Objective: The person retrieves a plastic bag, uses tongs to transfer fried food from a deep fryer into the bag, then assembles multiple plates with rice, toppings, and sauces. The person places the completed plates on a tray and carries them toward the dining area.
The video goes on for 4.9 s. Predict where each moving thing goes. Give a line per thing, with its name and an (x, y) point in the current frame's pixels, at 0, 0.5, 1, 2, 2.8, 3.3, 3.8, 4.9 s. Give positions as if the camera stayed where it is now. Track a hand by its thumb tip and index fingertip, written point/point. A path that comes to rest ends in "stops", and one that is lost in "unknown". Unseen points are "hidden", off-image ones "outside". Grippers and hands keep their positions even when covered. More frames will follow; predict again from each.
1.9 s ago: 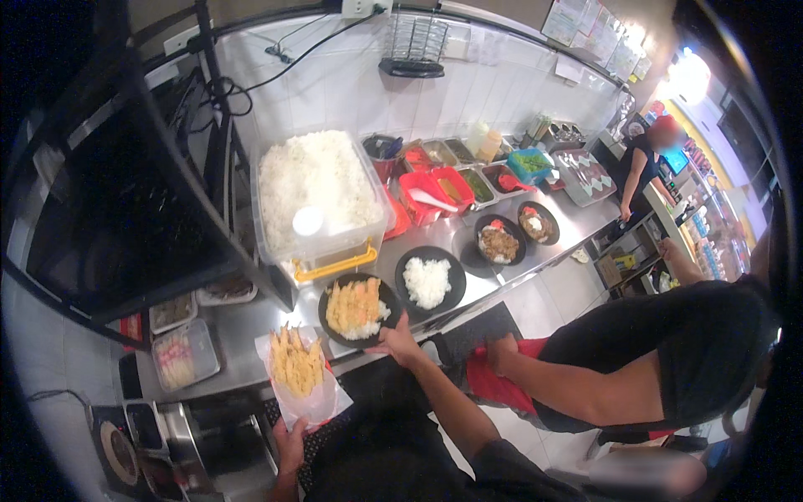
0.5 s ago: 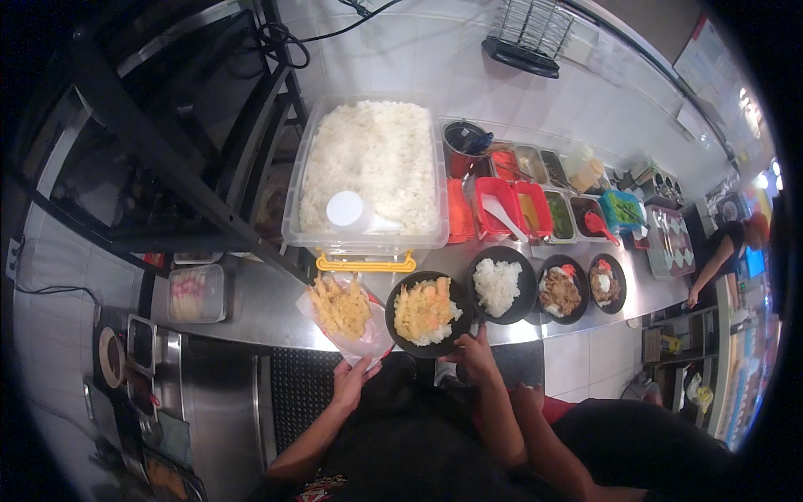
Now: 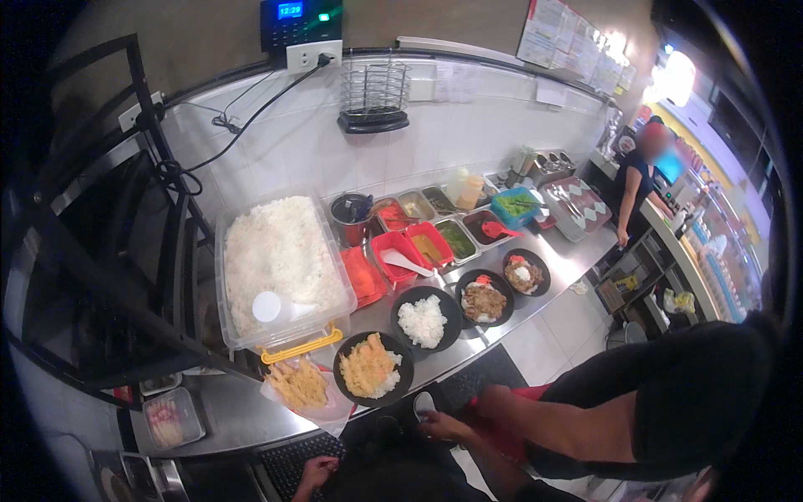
left hand: (337, 464)/(336, 458) (307, 474)/(309, 470) (330, 459)/(331, 460) (291, 477)/(296, 479) (320, 471)/(321, 469) outside outside (311, 492)/(308, 488)
right hand: (415, 428)/(413, 417) (400, 461)/(402, 455) (405, 451)/(407, 450) (373, 479)/(380, 474) outside outside outside (396, 483)/(400, 471)

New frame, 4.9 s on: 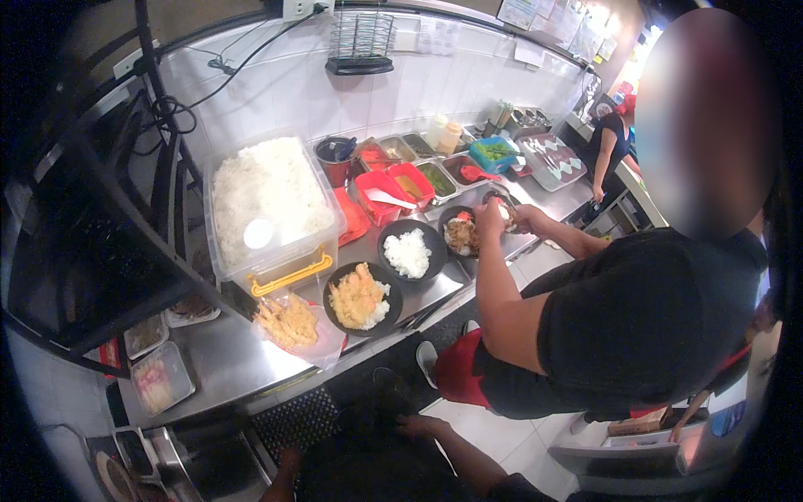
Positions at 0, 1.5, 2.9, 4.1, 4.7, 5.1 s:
black bowl of rice and tempura: (363, 299) (363, 299) (582, 438) (598, 256) (541, 204) (522, 199)
left hand: (306, 453)/(303, 449) (306, 454)/(309, 447) (542, 448)/(541, 437) (587, 286)/(579, 273) (539, 232)/(530, 227) (523, 226)/(512, 225)
right hand: (392, 432)/(394, 420) (387, 335)/(387, 326) (560, 461)/(556, 455) (605, 281)/(594, 279) (546, 173)/(536, 168) (506, 156)/(503, 151)

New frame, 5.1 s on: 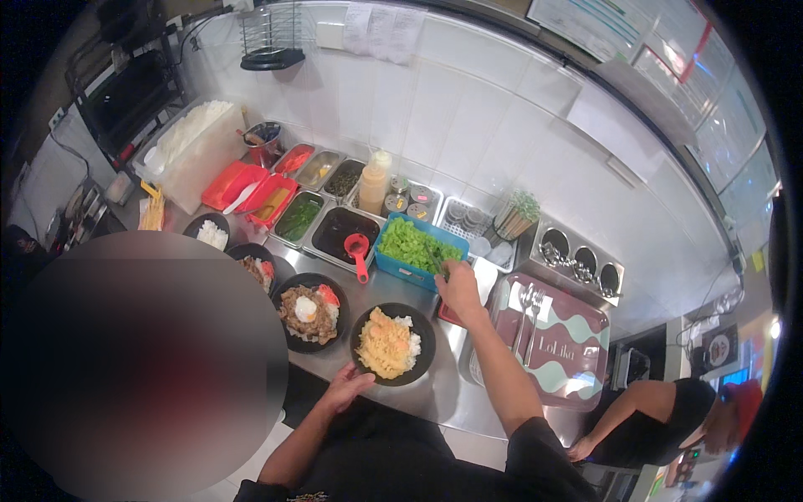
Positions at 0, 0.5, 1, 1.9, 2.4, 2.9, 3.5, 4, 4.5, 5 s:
black bowl of rice and tempura: (393, 344) (389, 336) (390, 314) (393, 300) stops
metal tongs: (439, 260) (461, 241) (456, 243) (459, 221) (466, 216) (471, 213) (478, 208) (477, 242) (458, 279) (474, 279)
green lettuce leaf: hidden hidden hidden (434, 232) (437, 226) (442, 220) (446, 211) (432, 250) (422, 287) (433, 287)
left hand: (372, 375)/(370, 361) (365, 368)/(363, 357) (372, 352)/(367, 344) (372, 351)/(373, 350) (379, 374)/(371, 378) (375, 376)/(364, 383) (371, 380)/(371, 349) (358, 347)/(360, 340) stops
right hand: (439, 274)/(446, 265) (477, 247)/(478, 243) (458, 250)/(461, 247) (479, 226)/(476, 219) (484, 221)/(481, 214) (490, 219)/(489, 212) (500, 216)/(498, 208) (510, 251)/(508, 240) (482, 282)/(480, 275) (506, 282)/(502, 272)

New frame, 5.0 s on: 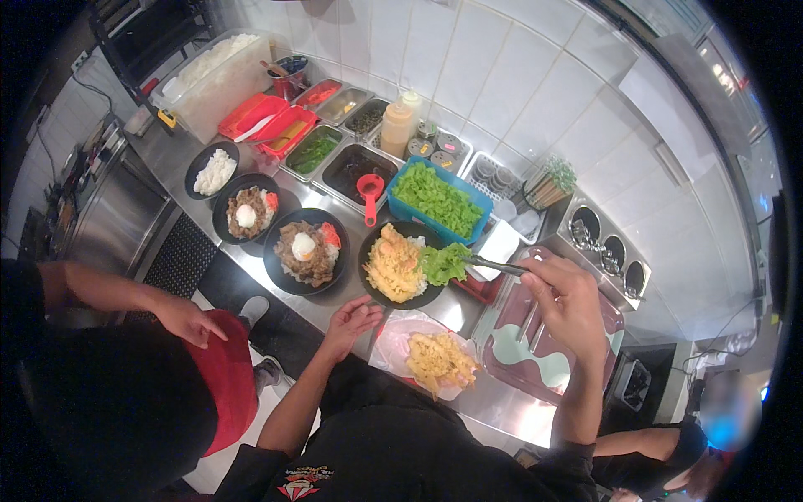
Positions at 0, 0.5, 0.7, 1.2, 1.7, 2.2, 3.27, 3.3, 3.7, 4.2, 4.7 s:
metal tongs: (494, 265) (471, 267) (462, 263) (456, 257) (454, 275) (463, 280) (470, 228) stops
small lidded cup of dark sauce: hidden hidden hidden hidden hidden hidden (502, 179) (502, 179) (502, 179) (496, 163) (421, 320)
right hand: (529, 279)/(528, 266) (497, 275)/(495, 271) (477, 268)/(478, 266) (469, 265)/(475, 256) (467, 284)/(468, 272) (479, 288)/(481, 281) (502, 214)/(509, 210) (510, 209)/(515, 206) (498, 184)/(501, 182) (491, 170)/(491, 166) (436, 339)/(436, 331)

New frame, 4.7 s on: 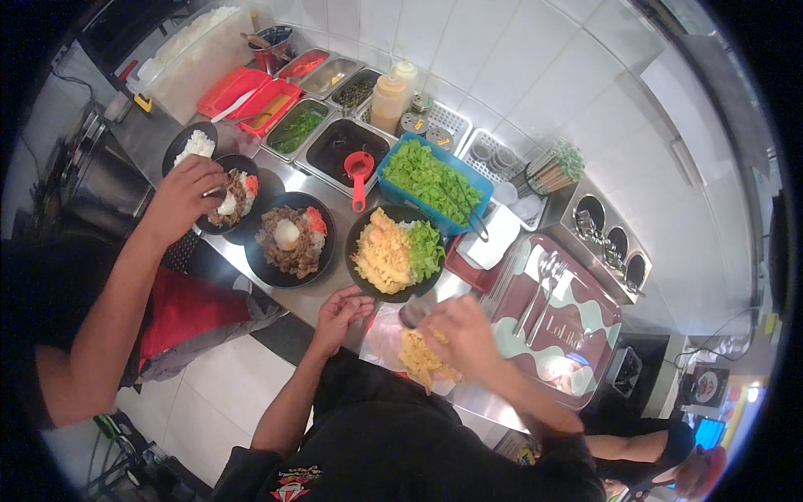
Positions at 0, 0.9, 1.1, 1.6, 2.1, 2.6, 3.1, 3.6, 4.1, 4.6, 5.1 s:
small lidded cup of dark sauce: (413, 315) (392, 335) stops
squeeze bottle of tan dressing: (389, 103) (389, 103) (389, 103) (389, 103) (387, 102) (433, 63) (516, 265) (485, 282) (484, 260) (482, 257) (477, 256)
left hand: (356, 300)/(357, 289) (359, 302)/(362, 293) (362, 306)/(366, 299) (362, 308)/(367, 302) (363, 315)/(367, 311) (365, 311)/(368, 305) stops
right hand: (429, 335)/(429, 326) (500, 226)/(504, 222) (510, 200)/(514, 197) (478, 169)/(476, 158) (375, 112)/(408, 96) (425, 76)/(466, 55) (491, 271)/(532, 193) (477, 305)/(474, 247) (481, 281)/(467, 230) (482, 277)/(462, 228) (475, 283)/(453, 232)

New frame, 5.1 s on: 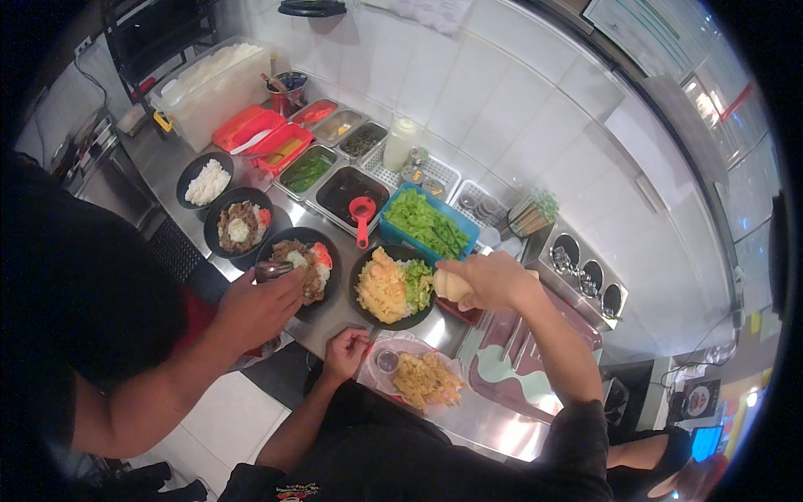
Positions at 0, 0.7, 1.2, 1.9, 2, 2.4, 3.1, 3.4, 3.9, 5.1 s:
squeeze bottle of tan dressing: (467, 285) (473, 270) (525, 254) (456, 136) (432, 137) (394, 154) stops
metal-lidded shaker with pink label: hidden hidden hidden (442, 176) (442, 176) (442, 176) (442, 176) (447, 169) (465, 190) (424, 332)
left hand: (363, 339)/(366, 334) (363, 340)/(365, 335) (362, 341)/(364, 336) (361, 342)/(362, 339) (361, 343)/(362, 340) (359, 347)/(361, 343) (361, 346)/(363, 343) (361, 345)/(363, 342) (364, 341)/(364, 338) (416, 352)/(401, 303)
right hand: (465, 309)/(446, 266) (467, 295)/(453, 249) (504, 263)/(525, 204) (449, 144)/(478, 123) (424, 143)/(451, 120) (399, 161)/(411, 135) (428, 179)/(455, 176) (437, 176)/(460, 166) (457, 211)/(480, 175) (411, 362)/(428, 298)

